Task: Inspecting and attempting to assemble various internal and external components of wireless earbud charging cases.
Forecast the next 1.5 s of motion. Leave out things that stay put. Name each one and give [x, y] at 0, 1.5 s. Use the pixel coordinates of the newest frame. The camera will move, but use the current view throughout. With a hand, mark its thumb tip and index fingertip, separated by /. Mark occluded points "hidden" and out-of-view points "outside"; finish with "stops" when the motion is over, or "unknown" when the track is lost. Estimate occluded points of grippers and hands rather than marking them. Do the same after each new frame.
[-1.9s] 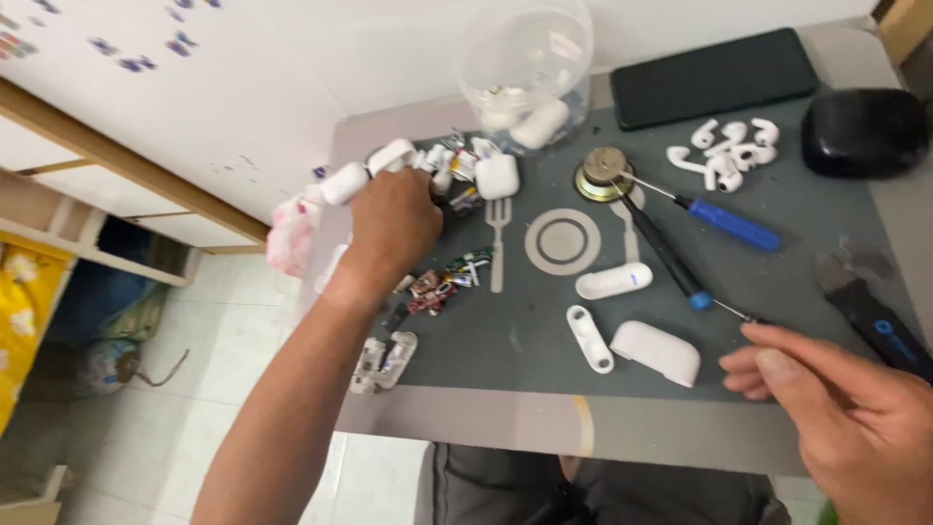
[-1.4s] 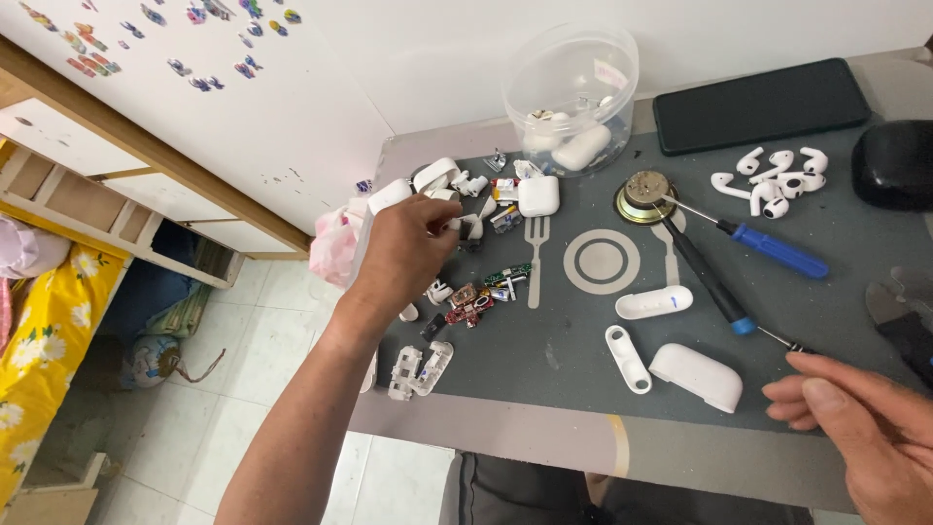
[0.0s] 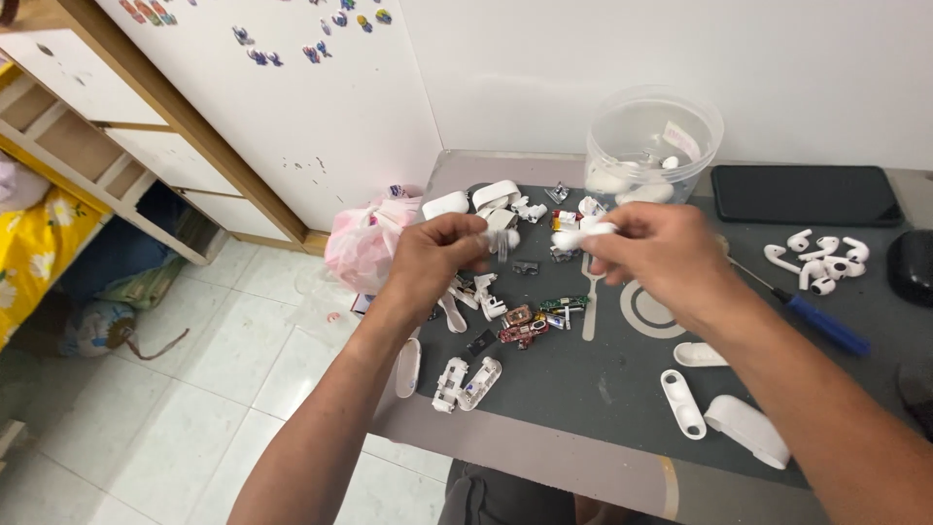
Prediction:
white peanut-shaped lid insert: [583, 233] [749, 400]
left hand: [487, 244]/[489, 225] [484, 231]/[474, 253]
right hand: [592, 246]/[590, 234] [846, 444]/[844, 425]

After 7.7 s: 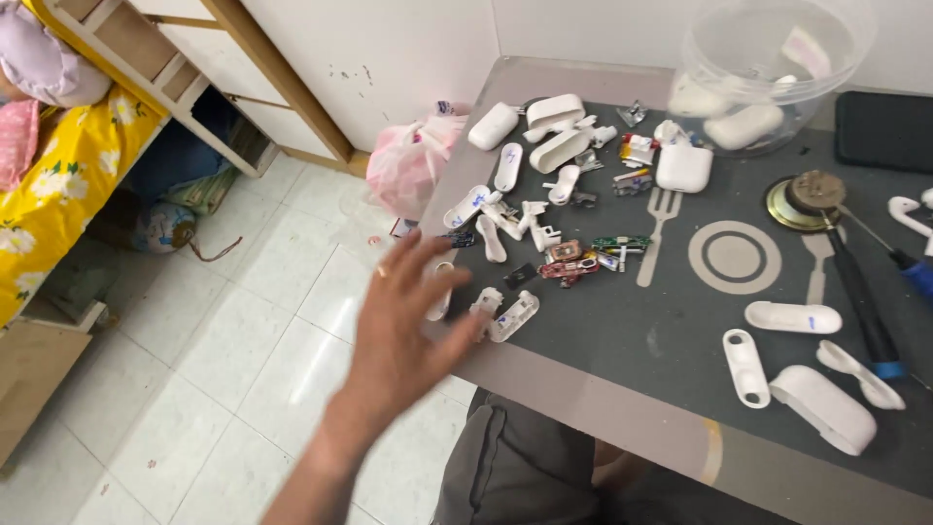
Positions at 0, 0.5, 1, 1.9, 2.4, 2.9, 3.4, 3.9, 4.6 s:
white peanut-shaped lid insert: [859, 375] [859, 375] [859, 375] [859, 375] [859, 375] [859, 375] [871, 386] stops
left hand: [490, 314]/[473, 276] [425, 299]/[381, 242] [442, 294]/[431, 267] [442, 290]/[445, 283] stops

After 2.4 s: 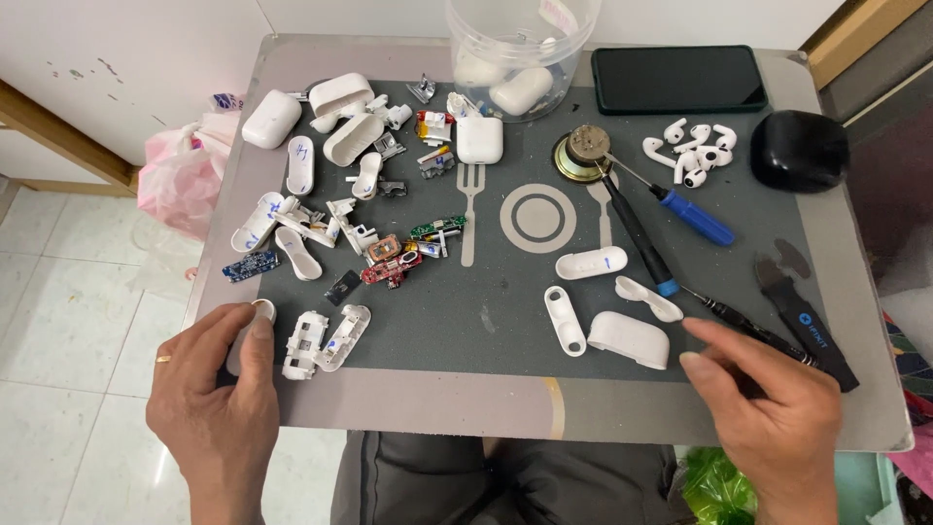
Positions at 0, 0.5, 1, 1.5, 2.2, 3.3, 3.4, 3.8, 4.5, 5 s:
left hand: [260, 317]/[262, 313] [260, 317]/[265, 314] [258, 319]/[265, 313] [253, 320]/[264, 314] [256, 319]/[263, 313] [260, 320]/[271, 314] [255, 319]/[266, 313] [262, 320]/[270, 315] [238, 294]/[252, 296] [249, 298]/[265, 299]
right hand: [690, 357]/[696, 323] [711, 336]/[705, 317] [678, 322]/[675, 308] [680, 322]/[676, 310] [689, 322]/[687, 311] [751, 322]/[739, 307] [745, 316]/[736, 308] [783, 326]/[788, 391] outside outside

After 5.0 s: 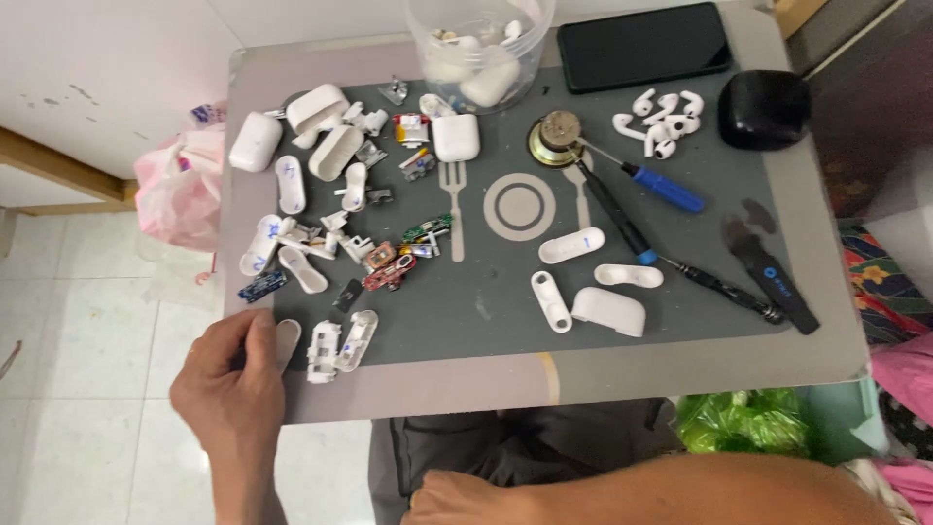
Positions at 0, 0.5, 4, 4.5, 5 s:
left hand: [257, 325]/[271, 323] [263, 326]/[271, 319] [374, 157]/[364, 155] [385, 147]/[367, 143] [378, 147]/[381, 144]
right hand: outside [392, 509]/[406, 496] unknown

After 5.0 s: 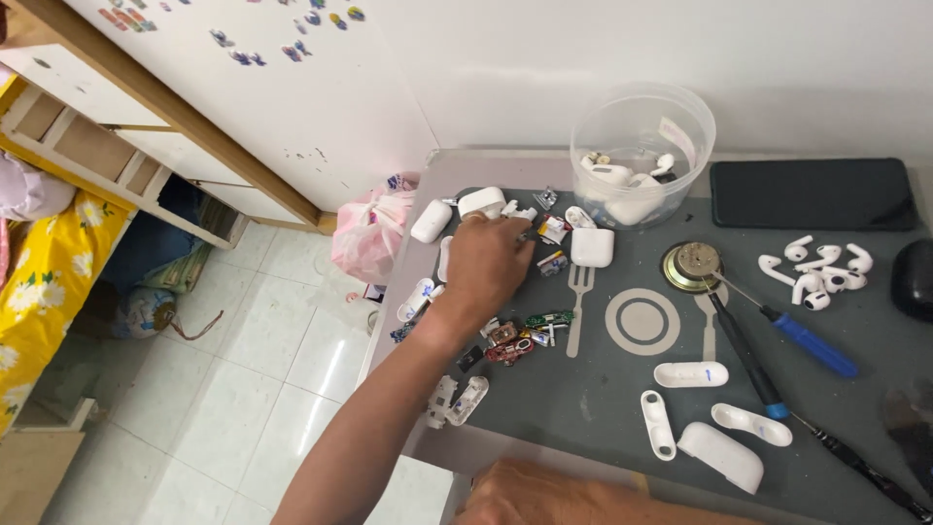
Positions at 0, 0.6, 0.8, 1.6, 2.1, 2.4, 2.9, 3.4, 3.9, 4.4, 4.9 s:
small silver metal hinge: hidden [540, 360] [538, 384] [555, 431] [556, 441] [546, 462] [551, 448] [550, 463] [559, 462] [563, 449] [571, 452]
left hand: [522, 242]/[525, 239] [520, 350]/[527, 310] [518, 372]/[532, 334] [511, 437]/[524, 413] [518, 474]/[526, 431] [526, 474]/[541, 449] [524, 445]/[554, 427] [517, 466]/[542, 440] [540, 479]/[541, 480] [541, 441]/[565, 437] [544, 454]/[567, 440]
right hand: outside [552, 405]/[573, 332] [546, 408]/[556, 362] [567, 435]/[582, 410] [564, 443]/[586, 415] [560, 479]/[556, 446] [572, 453]/[553, 478] [571, 472]/[549, 478] [578, 447]/[555, 506] [576, 458]/[568, 468] [586, 450]/[569, 463]

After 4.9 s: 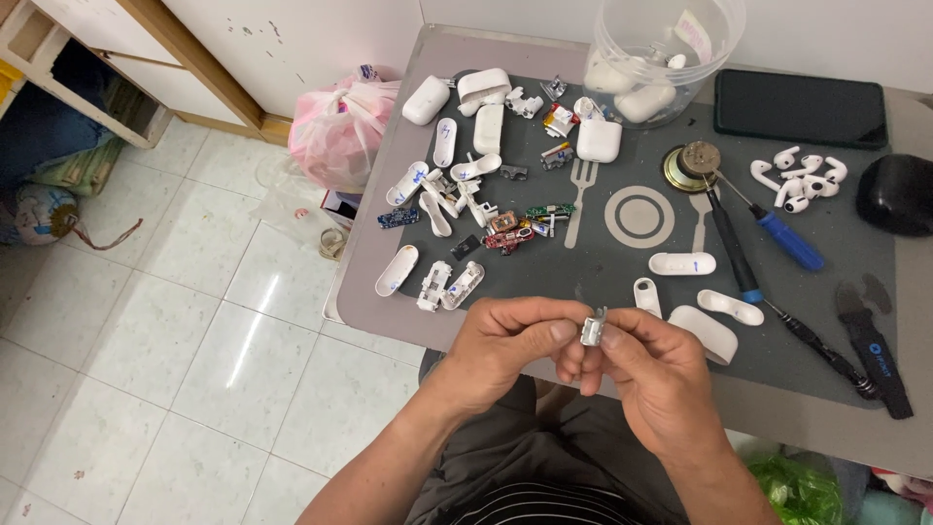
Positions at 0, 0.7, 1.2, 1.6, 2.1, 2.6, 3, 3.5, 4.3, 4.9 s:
small silver metal hinge: [592, 330] [591, 333] [589, 335] [584, 331] [585, 342] [589, 353] [590, 369] [608, 376] [598, 361] [587, 343]
left hand: [569, 328]/[593, 316] [565, 324]/[594, 312] [561, 334]/[586, 316] [575, 346]/[587, 315] [569, 350]/[590, 330] [582, 358]/[603, 332] [585, 362]/[611, 348] [600, 388]/[620, 352] [591, 370]/[610, 339] [584, 360]/[590, 320]
right hand: [603, 330]/[584, 344] [606, 336]/[594, 345] [606, 339]/[601, 339] [599, 347]/[593, 330] [596, 361]/[591, 339] [595, 363]/[604, 353] [599, 372]/[606, 365] [618, 372]/[625, 375] [615, 364]/[621, 350] [610, 347]/[604, 332]

